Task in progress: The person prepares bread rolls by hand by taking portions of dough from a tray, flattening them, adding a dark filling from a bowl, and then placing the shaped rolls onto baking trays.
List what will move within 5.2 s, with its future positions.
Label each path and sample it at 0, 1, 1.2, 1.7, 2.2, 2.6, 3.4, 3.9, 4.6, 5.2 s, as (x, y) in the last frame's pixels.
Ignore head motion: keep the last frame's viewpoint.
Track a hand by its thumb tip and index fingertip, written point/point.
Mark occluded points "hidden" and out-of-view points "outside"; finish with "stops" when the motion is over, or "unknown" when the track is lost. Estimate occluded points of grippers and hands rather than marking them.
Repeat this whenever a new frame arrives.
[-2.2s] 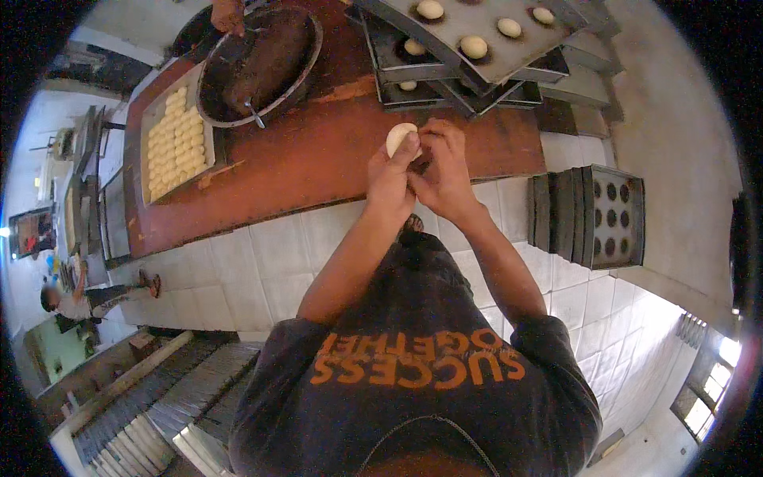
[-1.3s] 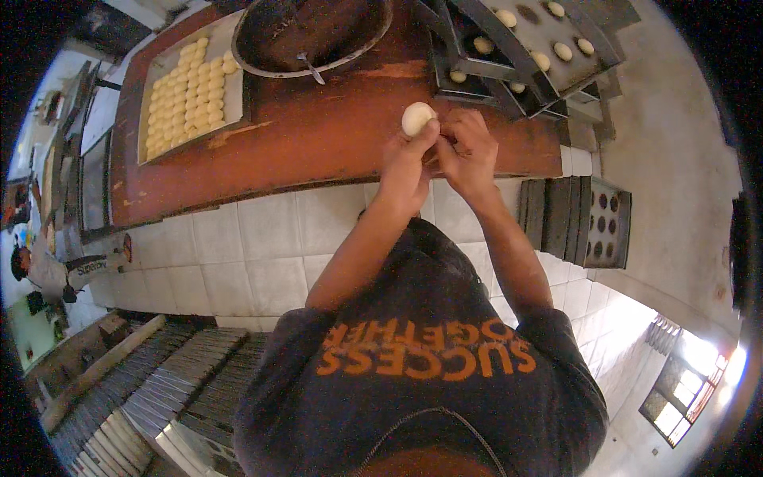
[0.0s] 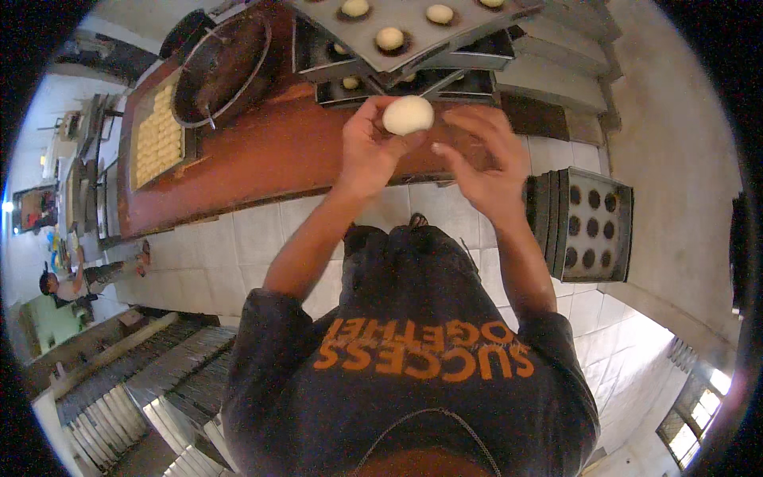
pale dough ball: (408, 116) (412, 117) outside outside outside outside outside hidden hidden hidden
metal baking tray with nine dark spots: (594, 228) (594, 228) (594, 228) (594, 228) (594, 228) (604, 225) (681, 113) outside outside outside
left hand: (424, 131)/(409, 104) (310, 108)/(302, 89) (283, 147)/(283, 139) (273, 157)/(272, 150) (388, 134)/(377, 110) (456, 204)/(451, 182) (602, 89)/(597, 80) outside (230, 116)/(216, 100) (184, 112)/(181, 109)
right hand: (447, 139)/(452, 119) (413, 116)/(405, 101) outside outside (554, 195)/(560, 193) (564, 241)/(564, 243) (714, 192)/(725, 181) (616, 155)/(622, 144) (316, 192)/(316, 184) (218, 134)/(228, 126)

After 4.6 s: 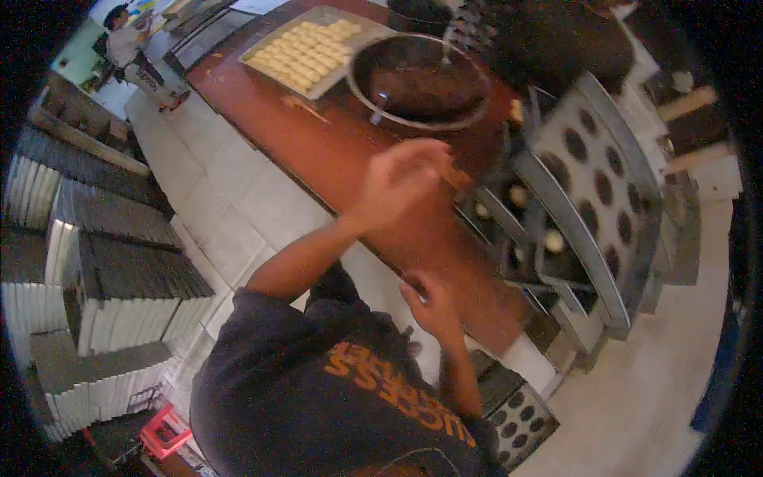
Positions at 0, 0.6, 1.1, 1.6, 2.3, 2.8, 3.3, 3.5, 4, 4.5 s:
pale dough ball: hidden (340, 59) (272, 114) (278, 143) (304, 154) (303, 147) (379, 126) (357, 97) (318, 115) (330, 104)
metal spoon: (378, 111) (378, 111) (385, 108) hidden hidden (410, 126) (388, 117) (387, 123) (368, 112) (368, 112)
left hand: (435, 176)/(439, 147) (345, 64)/(346, 59) (274, 113)/(277, 109) (278, 145)/(286, 137) (303, 163)/(305, 153) (305, 148)/(305, 149) (369, 107)/(384, 118) (342, 86)/(356, 90) (302, 98)/(323, 104) (313, 96)/(336, 100)
right hand: (405, 287)/(409, 278) (372, 136)/(385, 141) (379, 130)/(396, 124) (453, 114)/(458, 116) (458, 127)/(460, 128) (419, 127)/(422, 128) (390, 140)/(393, 123) (391, 140)/(392, 130) (332, 106)/(336, 106) (328, 113)/(342, 99)

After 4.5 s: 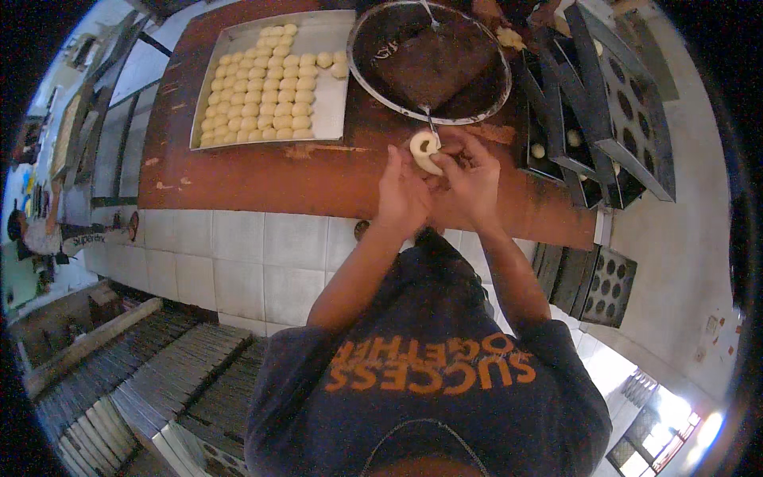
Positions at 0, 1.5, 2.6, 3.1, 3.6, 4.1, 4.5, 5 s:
pale dough ball: (426, 149) (525, 183) (473, 175) (550, 182) (609, 225) (600, 214) (587, 211) (614, 117)
left hand: (394, 147)/(425, 141) (543, 191)/(542, 182) (489, 185)/(491, 176) (571, 206)/(569, 183) (621, 236)/(633, 232) (610, 226)/(625, 228) (519, 200)/(505, 181) (361, 175)/(350, 167)
right hand: (434, 162)/(436, 138) (544, 204)/(556, 195) (489, 196)/(497, 184) (575, 221)/(587, 214) (629, 226)/(622, 216) (619, 213)/(606, 205) (604, 214)/(591, 198) (648, 115)/(652, 107)

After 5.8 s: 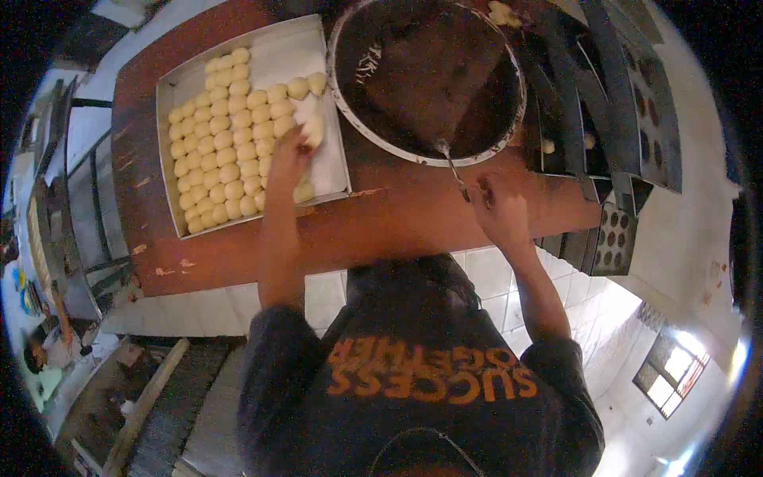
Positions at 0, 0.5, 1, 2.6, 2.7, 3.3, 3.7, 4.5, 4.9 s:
pale dough ball: (312, 131) (386, 238) (410, 241) (451, 200) (504, 215) (595, 247) (591, 250) (448, 285) (489, 283)
metal spoon: (453, 169) (476, 140) hidden (458, 157) stops
left hand: (304, 135)/(306, 124) (380, 238)/(373, 224) (399, 241)/(393, 231) (407, 179)/(426, 163) (460, 192)/(475, 180) (561, 216)/(559, 204) (566, 224)/(564, 213) (443, 245)/(451, 231) (481, 250)/(485, 241)
right hand: (475, 192)/(484, 186) (483, 148)/(479, 131) (473, 111)/(473, 108) (466, 165)/(463, 154) (503, 182)/(497, 170) (567, 235)/(574, 218) (566, 233)/(579, 222) (454, 261)/(456, 251) (486, 262)/(490, 256)

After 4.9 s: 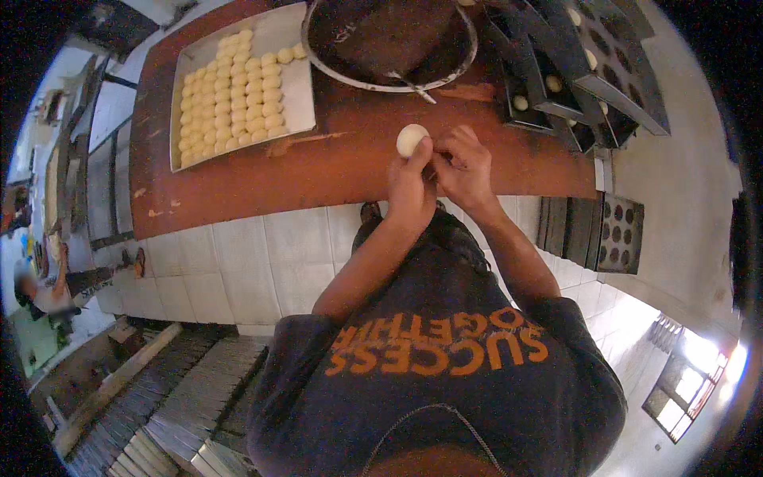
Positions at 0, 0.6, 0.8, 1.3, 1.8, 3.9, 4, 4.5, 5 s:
pale dough ball: (412, 141) (503, 127) (546, 131) (616, 180) (608, 182) (616, 80) stops
pale dough ball: (299, 51) hidden hidden hidden hidden (262, 28) (235, 32) (283, 155) (347, 177)
metal spoon: (411, 86) (411, 86) (411, 86) (411, 86) (411, 86) (411, 86) (411, 86) (454, 63) (433, 68)
left hand: (421, 140)/(428, 138) (508, 126)/(514, 124) (553, 138)/(551, 133) (612, 185)/(627, 176) (613, 197)/(622, 187) (264, 39)/(270, 36) (234, 48)/(247, 37) (296, 168)/(292, 157) (356, 193)/(348, 185)
right hand: (430, 156)/(431, 145) (523, 143)/(530, 134) (559, 149)/(568, 143) (629, 171)/(627, 163) (625, 176)/(611, 169) (432, 128)/(433, 120) (428, 104)/(432, 98) (458, 67)/(455, 61) (432, 77)/(429, 73)

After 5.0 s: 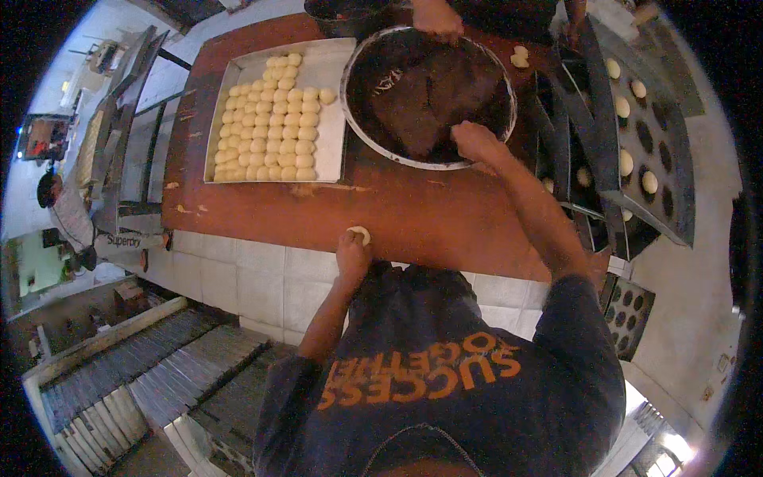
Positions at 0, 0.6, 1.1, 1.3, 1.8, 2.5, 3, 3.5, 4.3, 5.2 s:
pale dough ball: (359, 235) (385, 165) (321, 117) (336, 135) (423, 147) (540, 202) (493, 199) (411, 211) (542, 247) (634, 263)
metal spoon: (460, 146) (426, 155) (432, 144) (371, 146) (389, 153) (415, 165) stops
left hand: (367, 245)/(362, 236) (368, 156)/(383, 156) (300, 117)/(314, 109) (312, 134)/(329, 125) (389, 149)/(424, 134) (543, 205)/(532, 187) (493, 200)/(503, 195) (429, 214)/(430, 203) (551, 251)/(551, 241) (636, 273)/(637, 255)
right hand: (462, 147)/(460, 141) (434, 163)/(431, 154) (434, 151)/(434, 141) (377, 141)/(381, 135) (435, 164)/(437, 143) (545, 224)/(555, 209) (500, 224)/(509, 209) (429, 233)/(431, 217) (547, 263)/(560, 254) (643, 299)/(653, 294)

